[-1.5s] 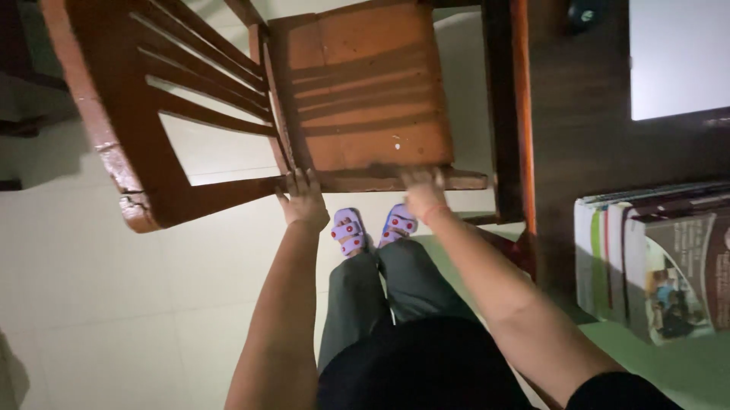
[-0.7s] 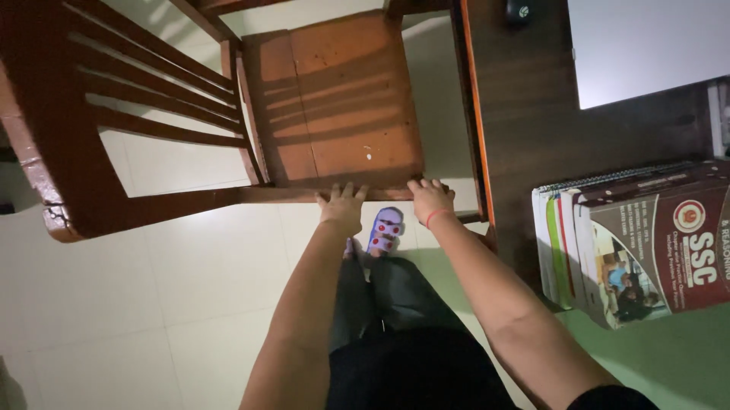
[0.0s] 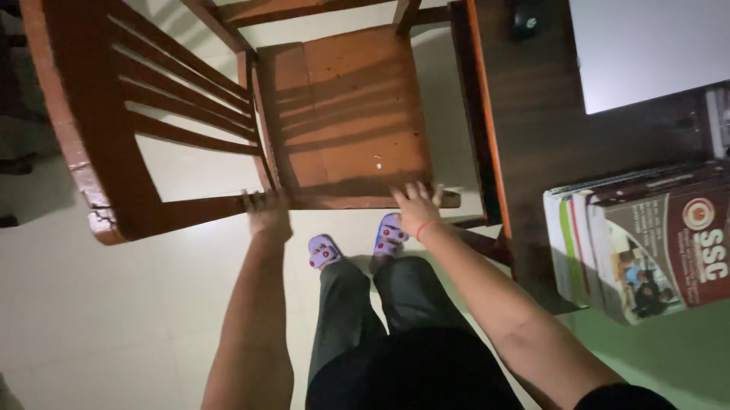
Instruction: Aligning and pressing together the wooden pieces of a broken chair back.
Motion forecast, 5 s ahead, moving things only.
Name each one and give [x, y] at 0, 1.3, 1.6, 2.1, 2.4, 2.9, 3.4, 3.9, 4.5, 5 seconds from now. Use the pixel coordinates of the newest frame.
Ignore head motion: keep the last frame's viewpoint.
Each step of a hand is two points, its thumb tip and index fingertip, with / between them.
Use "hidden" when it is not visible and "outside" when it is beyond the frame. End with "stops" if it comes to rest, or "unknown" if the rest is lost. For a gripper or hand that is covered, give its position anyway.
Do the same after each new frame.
orange-brown wooden armchair: [268, 120] [265, 114] [265, 114] [281, 134] [289, 142] [300, 136] [304, 126] [300, 129] [317, 163] [293, 181]
left hand: [284, 220]/[282, 189] [292, 207]/[286, 182] [292, 207]/[287, 186] [335, 219]/[319, 193] [402, 217]/[412, 187] [387, 204]/[387, 195] [378, 206]/[381, 195] [377, 221]/[375, 191] [359, 241]/[348, 208] [238, 215]/[240, 194]
right hand: [401, 216]/[398, 188] [343, 191]/[322, 179] [346, 197]/[327, 181] [432, 200]/[446, 173] [454, 193]/[467, 176] [456, 188]/[469, 180] [449, 193]/[464, 187] [448, 191]/[461, 183] [429, 225]/[442, 201] [270, 145]/[277, 121]

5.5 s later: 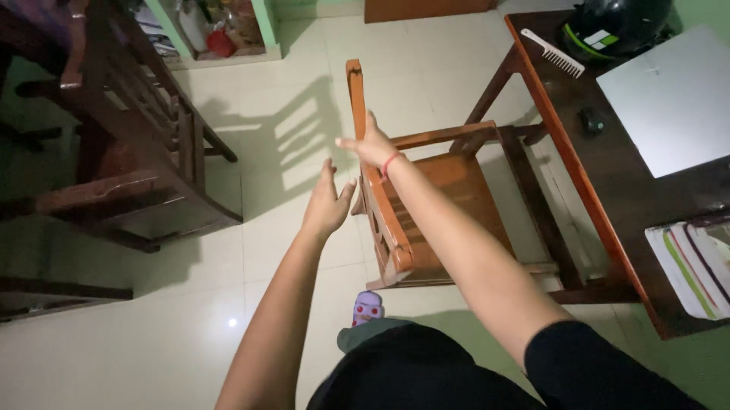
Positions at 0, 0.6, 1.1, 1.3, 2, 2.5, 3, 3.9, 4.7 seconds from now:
orange-brown wooden armchair: [411, 205] [393, 189] [390, 186] [386, 182] [390, 183] [402, 196] [415, 207] [411, 200] [394, 182]
left hand: [354, 184]/[327, 158] [370, 169]/[354, 146] [381, 181]/[356, 150] [374, 179]/[355, 150] [382, 190]/[361, 155] [380, 196]/[362, 182] [386, 222]/[371, 204] [363, 197]/[360, 178] [354, 198]/[342, 186]
right hand: [336, 144]/[366, 106] [358, 120]/[373, 77] [352, 126]/[364, 82] [346, 127]/[357, 80] [366, 182]/[383, 171] [409, 247]/[400, 228] [396, 238]/[383, 215] [370, 208]/[364, 189] [364, 212]/[357, 189]

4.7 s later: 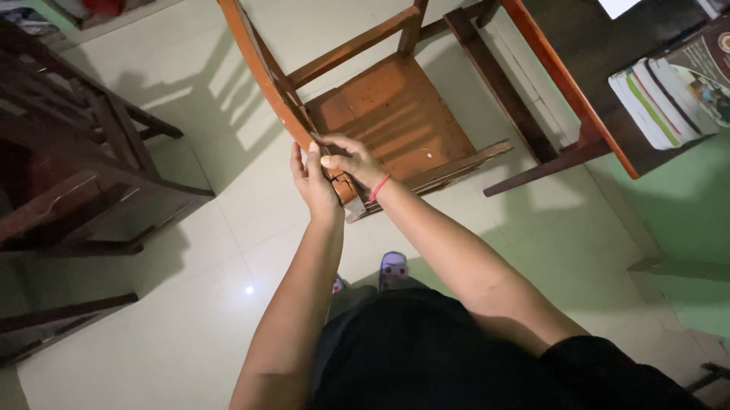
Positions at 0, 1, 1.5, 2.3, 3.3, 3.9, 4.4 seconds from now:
orange-brown wooden armchair: [348, 120] [350, 134] [337, 128] [341, 122] [339, 128] [351, 125] [356, 128]
left hand: [310, 148]/[297, 140] [323, 144]/[293, 122] [331, 152]/[279, 121] [331, 140]/[276, 113] [344, 184]/[295, 162] [348, 161]/[296, 135] [340, 151]/[292, 125]
right hand: [325, 160]/[312, 138] [246, 108]/[253, 47] [275, 102]/[265, 40] [270, 96]/[260, 34] [273, 133]/[258, 70] [281, 116]/[270, 56] [276, 105]/[268, 45]

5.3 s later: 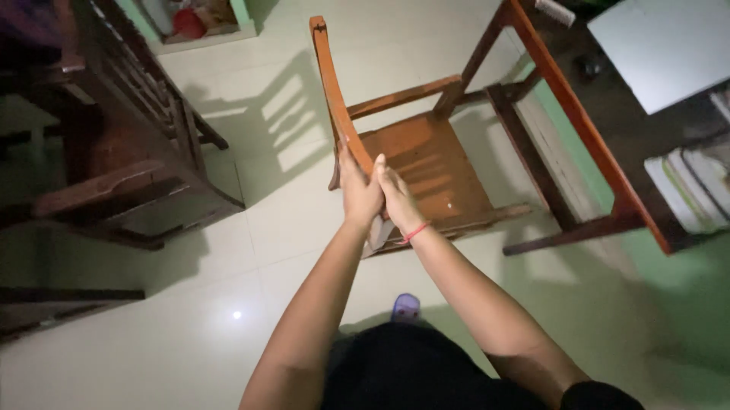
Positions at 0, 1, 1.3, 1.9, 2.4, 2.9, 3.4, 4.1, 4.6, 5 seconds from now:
orange-brown wooden armchair: [388, 159] [371, 168] [371, 164] [367, 161] [365, 169] [349, 157] [367, 164] [362, 113] [363, 106] [361, 105]
left hand: [380, 160]/[344, 137] [372, 209]/[389, 187] [380, 213]/[396, 185] [383, 214]/[396, 185] [378, 230]/[394, 183] [302, 130]/[291, 97] [295, 90]/[284, 72] [335, 33]/[349, 35] [359, 32]/[361, 52] [354, 31]/[353, 52]
right hand: [383, 167]/[372, 162] [403, 200]/[395, 207] [408, 201]/[402, 208] [409, 202]/[402, 204] [413, 205]/[408, 207] [301, 122]/[310, 99] [300, 89]/[325, 50] [329, 45]/[343, 46] [350, 36]/[351, 55] [350, 39]/[348, 57]

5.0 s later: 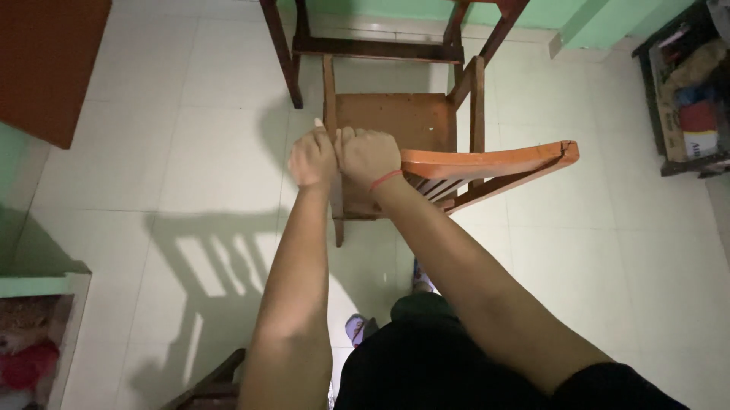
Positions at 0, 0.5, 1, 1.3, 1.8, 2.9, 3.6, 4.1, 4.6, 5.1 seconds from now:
orange-brown wooden armchair: [411, 157] [413, 159] [415, 151] [412, 153] [418, 165] [420, 167] stops
left hand: [319, 126]/[325, 140] [319, 124]/[328, 136] [316, 117]/[325, 132] [310, 121]/[305, 123] [521, 184]/[521, 144] [512, 170]/[508, 162] [516, 168]/[514, 160] [518, 169]/[519, 153] [488, 212]/[471, 172] [392, 213]/[352, 180]
right hand: [339, 133]/[351, 146] [338, 129]/[351, 141] [343, 135]/[349, 130] [451, 150]/[458, 139] [537, 160]/[544, 143] [534, 149]/[529, 158] [528, 144]/[526, 154] [533, 141]/[528, 152] [528, 136]/[525, 142] [471, 165]/[490, 140]

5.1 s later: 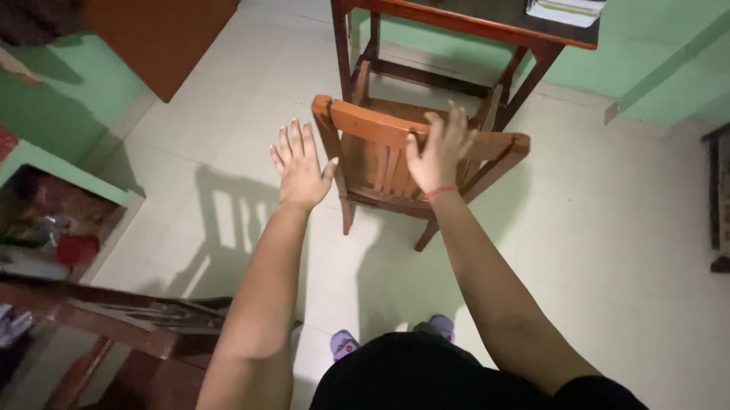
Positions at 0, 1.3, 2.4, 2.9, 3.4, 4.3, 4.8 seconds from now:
orange-brown wooden armchair: [411, 154] [411, 154] [384, 157] [378, 158] [382, 156] [376, 141] [374, 143]
left hand: [335, 163]/[304, 123] [376, 98]/[401, 64] [349, 168]/[382, 171] [324, 165]/[366, 152] [311, 168]/[355, 159] [292, 154]/[344, 142] [289, 157]/[337, 142]
right hand: [414, 137]/[432, 117] [387, 95]/[409, 78] [354, 174]/[375, 197] [328, 186]/[346, 185] [305, 186]/[329, 202] [309, 153]/[317, 179] [298, 147]/[310, 173]

